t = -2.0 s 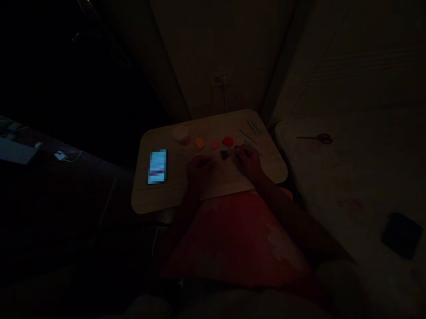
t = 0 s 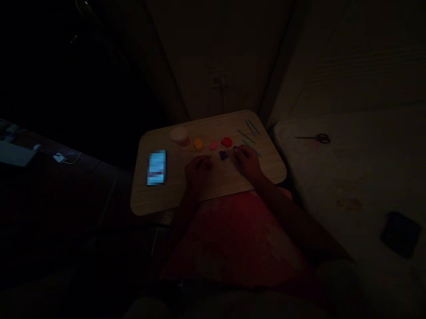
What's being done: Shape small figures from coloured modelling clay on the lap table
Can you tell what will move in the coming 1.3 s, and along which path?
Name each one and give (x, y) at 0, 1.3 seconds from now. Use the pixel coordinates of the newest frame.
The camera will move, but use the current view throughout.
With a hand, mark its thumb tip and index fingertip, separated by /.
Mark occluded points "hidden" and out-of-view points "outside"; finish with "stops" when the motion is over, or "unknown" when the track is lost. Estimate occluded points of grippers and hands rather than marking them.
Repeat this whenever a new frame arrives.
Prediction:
right hand: (234, 149)/(237, 158) (234, 149)/(231, 150)

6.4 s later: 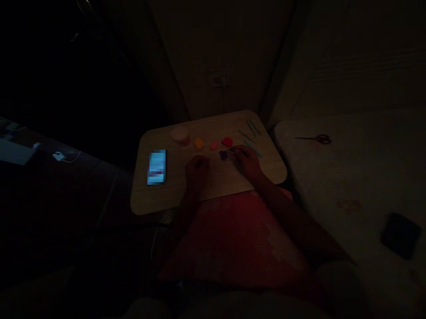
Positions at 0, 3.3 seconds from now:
left hand: (209, 158)/(207, 165) (209, 156)/(212, 157)

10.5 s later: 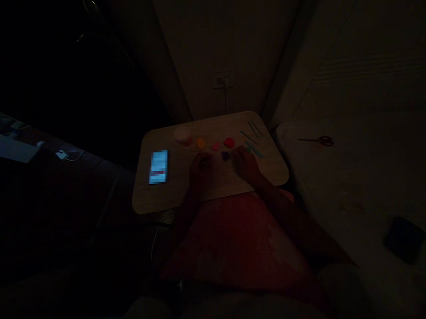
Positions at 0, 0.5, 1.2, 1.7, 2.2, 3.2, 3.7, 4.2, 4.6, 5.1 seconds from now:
left hand: (212, 160)/(210, 157) (215, 162)/(214, 158) (218, 164)/(217, 163) (218, 165)/(218, 164) (216, 163)/(216, 162) (216, 162)/(214, 159) (225, 169)/(225, 167) (208, 156)/(207, 157) (213, 159)/(216, 157) (214, 162)/(218, 160)
right hand: (235, 151)/(232, 157) (223, 161)/(227, 152) (221, 166)/(222, 158) (222, 167)/(223, 159) (224, 165)/(224, 156) (229, 159)/(227, 158) (223, 167)/(228, 176) (242, 149)/(236, 152) (239, 149)/(233, 146) (235, 152)/(234, 159)

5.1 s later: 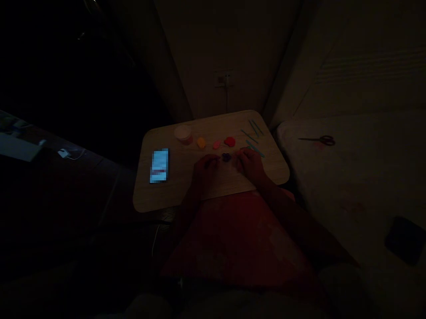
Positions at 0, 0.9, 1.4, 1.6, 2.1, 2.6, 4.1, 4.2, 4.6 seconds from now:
left hand: (215, 161)/(219, 159) (211, 170)/(210, 167) (215, 166)/(212, 165) stops

